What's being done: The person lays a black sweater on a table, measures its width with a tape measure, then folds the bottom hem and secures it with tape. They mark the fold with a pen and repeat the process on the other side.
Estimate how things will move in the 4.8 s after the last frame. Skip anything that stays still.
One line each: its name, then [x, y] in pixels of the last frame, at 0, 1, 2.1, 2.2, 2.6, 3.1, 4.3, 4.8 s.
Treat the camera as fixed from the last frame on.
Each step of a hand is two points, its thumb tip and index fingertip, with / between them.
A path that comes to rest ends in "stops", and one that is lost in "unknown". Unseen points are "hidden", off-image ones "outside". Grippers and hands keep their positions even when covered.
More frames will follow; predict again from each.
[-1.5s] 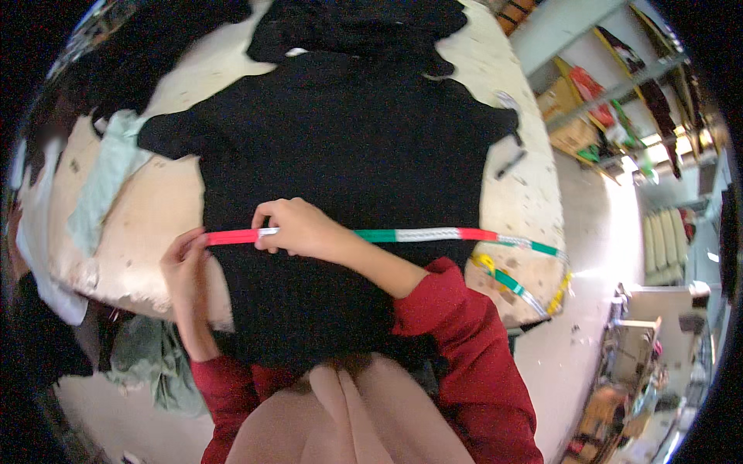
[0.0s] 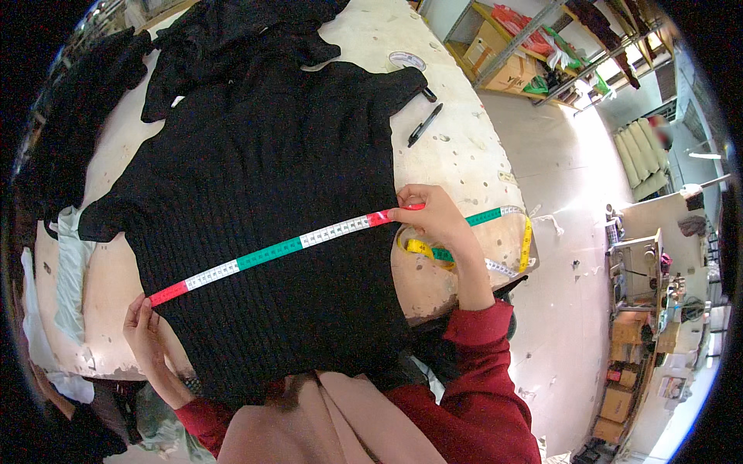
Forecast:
multicolored tape measure: [348, 226] [348, 235] [315, 236] [332, 240] [344, 231] [344, 229] [344, 236] [343, 237]
left hand: [144, 300]/[142, 293] [139, 302]/[134, 292] [155, 300]/[144, 301] [154, 300]/[143, 299] [145, 299]/[133, 300] stops
right hand: [388, 217]/[400, 211] [402, 222]/[406, 208] [414, 218]/[413, 203] [425, 216]/[422, 204] [415, 214]/[413, 208] [402, 213]/[402, 206] [408, 218]/[409, 212] [397, 231]/[407, 217]

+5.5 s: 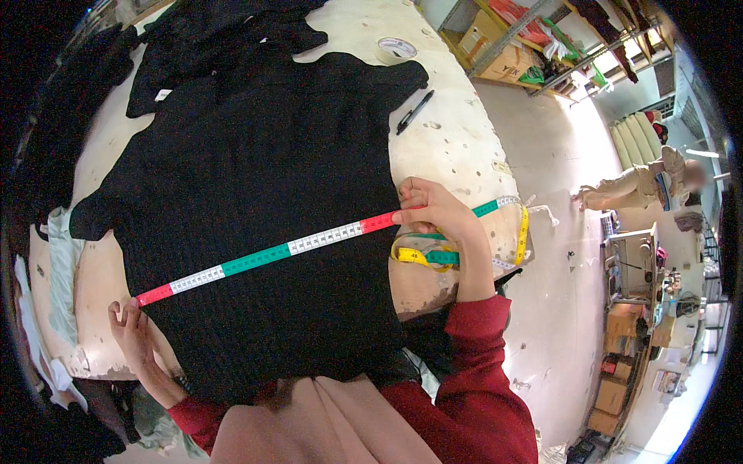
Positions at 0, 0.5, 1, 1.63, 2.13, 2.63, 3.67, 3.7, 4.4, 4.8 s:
black ribbed sweater: [265, 215] [265, 215] [265, 215] [265, 215] [261, 182] [253, 194] stops
multicolored tape measure: [334, 235] [334, 236] [322, 238] [380, 257] [394, 163] [377, 179] [372, 307] [388, 296] [379, 299] [389, 275]
left hand: [130, 302]/[120, 303] [128, 303]/[119, 304] [135, 299]/[124, 293] [268, 345]/[257, 302] [214, 238]/[206, 207] [272, 335]/[273, 317] [191, 358]/[197, 347] [195, 358]/[200, 347] [194, 352]/[193, 353] [188, 351]/[186, 357]
right hand: [395, 221]/[402, 202] [399, 219]/[402, 204] [404, 209]/[400, 188] [303, 314]/[286, 286] [326, 173]/[311, 152] [318, 313]/[291, 299] [213, 351]/[208, 347] [210, 352]/[208, 347] [265, 345]/[258, 328] [428, 259]/[424, 254]

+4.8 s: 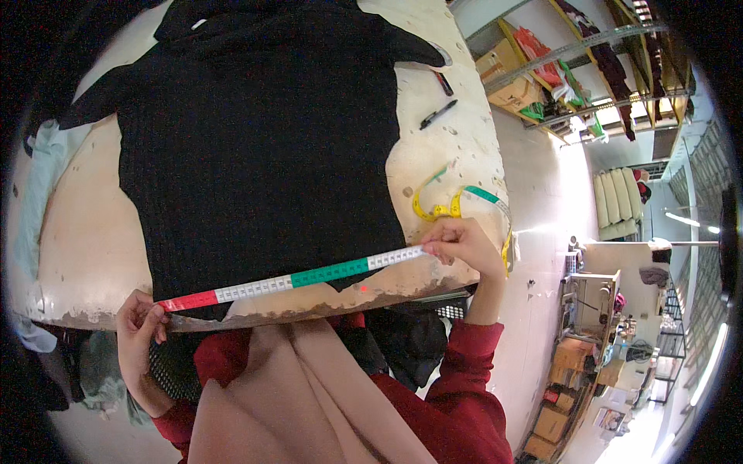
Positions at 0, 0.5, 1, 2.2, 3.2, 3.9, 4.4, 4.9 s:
black ribbed sweater: [261, 151] [261, 151] [249, 168] [242, 98] [241, 116] [244, 111] stops
multicolored tape measure: [389, 258] [396, 244] [442, 124] [380, 94] stops
left hand: [159, 302]/[155, 309] [163, 313]/[159, 311] [121, 288]/[125, 291] [141, 241]/[110, 215] [167, 271]/[122, 283] [166, 269]/[120, 269] [168, 272]/[119, 268] [165, 268]/[137, 244]
right hand: [426, 251]/[422, 245] [434, 228]/[425, 220] [434, 14]/outside [153, 234]/[129, 205] [215, 169]/[196, 155] [211, 171]/[194, 154] [219, 166]/[197, 149] [186, 232]/[153, 217]

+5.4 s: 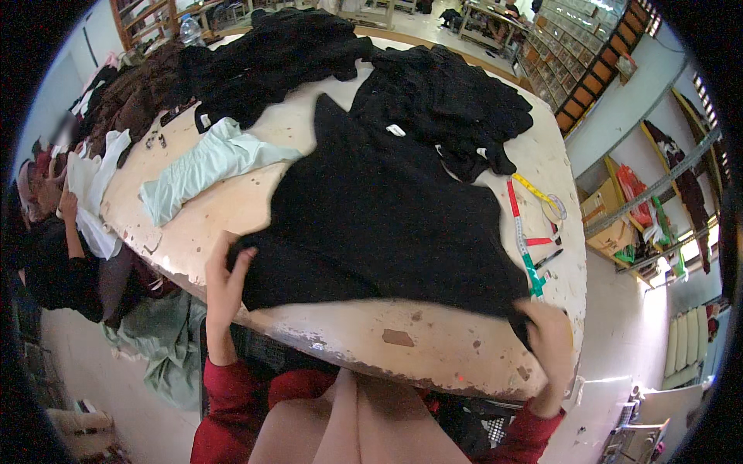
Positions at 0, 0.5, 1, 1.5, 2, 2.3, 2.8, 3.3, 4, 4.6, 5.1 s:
black ribbed sweater: [377, 226] [388, 297] [427, 212] [414, 266] [416, 271] [415, 272] [415, 272] [411, 271] [418, 258] [422, 259] [384, 244]
left hand: [245, 253]/[244, 239] [246, 269]/[241, 268] [240, 292]/[240, 286] [328, 334]/[324, 311] [310, 330]/[313, 325] [317, 355]/[304, 341] [321, 354]/[312, 341] [316, 338]/[314, 335] [309, 303]/[298, 299] [293, 306]/[287, 305] [311, 300]/[308, 282]
right hand: [531, 325]/[523, 310] [487, 208]/[465, 177] [603, 233]/[611, 208] [410, 314]/[414, 300] [426, 316]/[418, 312] [422, 312]/[420, 304] [426, 321]/[423, 319] [415, 324]/[416, 315] [419, 307]/[424, 297] [422, 312]/[417, 295] [507, 349]/[524, 321]

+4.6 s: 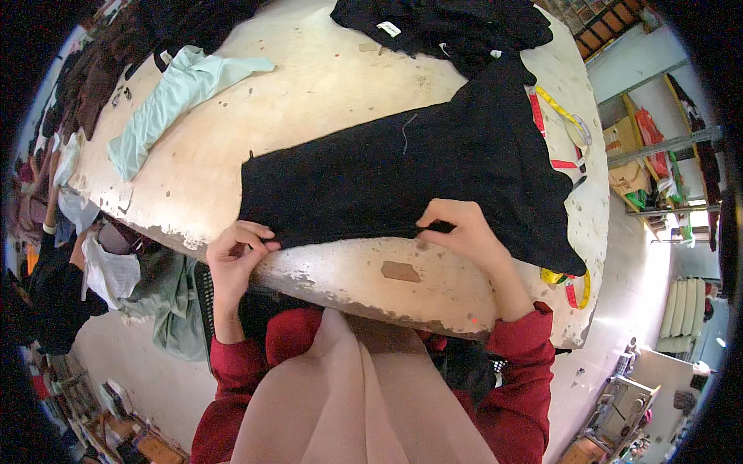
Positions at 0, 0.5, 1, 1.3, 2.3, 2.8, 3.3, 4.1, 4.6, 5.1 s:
black ribbed sweater: [418, 174] [367, 157] [364, 161] [366, 161] [342, 183] [339, 184] [338, 182] [387, 155] [392, 155] [399, 172]
left hand: [267, 244]/[259, 244] [287, 234]/[280, 214] [345, 221]/[325, 222] [346, 224]/[331, 226] [347, 258]/[342, 249] [342, 259]/[339, 253] [323, 266]/[314, 257] [305, 188]/[306, 173] [284, 172]/[284, 160] [289, 201]/[284, 185]
right hand: [420, 239]/[413, 219] [518, 285]/[539, 255] [558, 217]/[576, 195] [360, 253]/[363, 218] [358, 226]/[358, 226] [358, 225]/[355, 228] [360, 253]/[356, 238] [502, 276]/[511, 254] [515, 284]/[524, 275] [557, 261]/[560, 262]

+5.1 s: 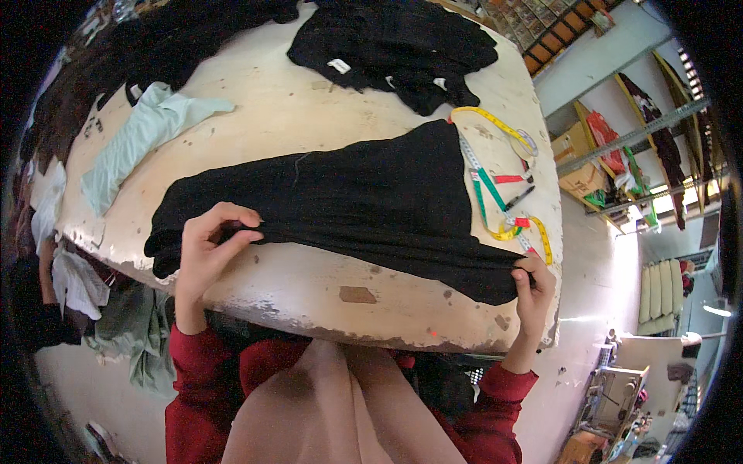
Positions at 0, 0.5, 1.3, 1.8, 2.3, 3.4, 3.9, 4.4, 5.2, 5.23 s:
black ribbed sweater: [348, 203] [340, 220] [355, 240] [355, 245] [370, 235] [410, 212] [366, 225] stops
roll of masking tape: [524, 144] [524, 144] [524, 144] [524, 144] [524, 144] [527, 138] [467, 259] [408, 324] [506, 297] [503, 286]
left hand: [252, 235]/[247, 220] [284, 269]/[266, 224] [329, 303]/[311, 295] [331, 305]/[292, 286] [311, 288]/[321, 274] [323, 227]/[328, 225] [387, 284]/[407, 261] [433, 359]/[448, 337] [398, 301]/[393, 269] [377, 269]/[354, 230]
right hand: [508, 268]/[511, 269] [526, 242]/[522, 251] [340, 314]/[359, 294] [342, 320]/[355, 311] [329, 297]/[335, 286] [515, 150]/[519, 142] [500, 244]/[469, 219] [452, 338]/[464, 331] [547, 301]/[582, 286] [562, 294]/[597, 289]

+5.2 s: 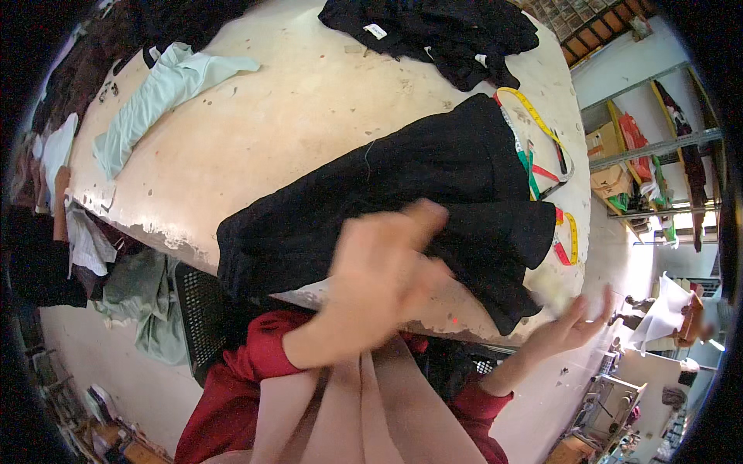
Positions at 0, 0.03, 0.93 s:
left hand: [430, 279]/[430, 243] [410, 242]/[391, 196] [358, 249]/[329, 226]
right hand: [573, 297]/[608, 288] [587, 292]/[621, 293] [388, 240]/[392, 194]

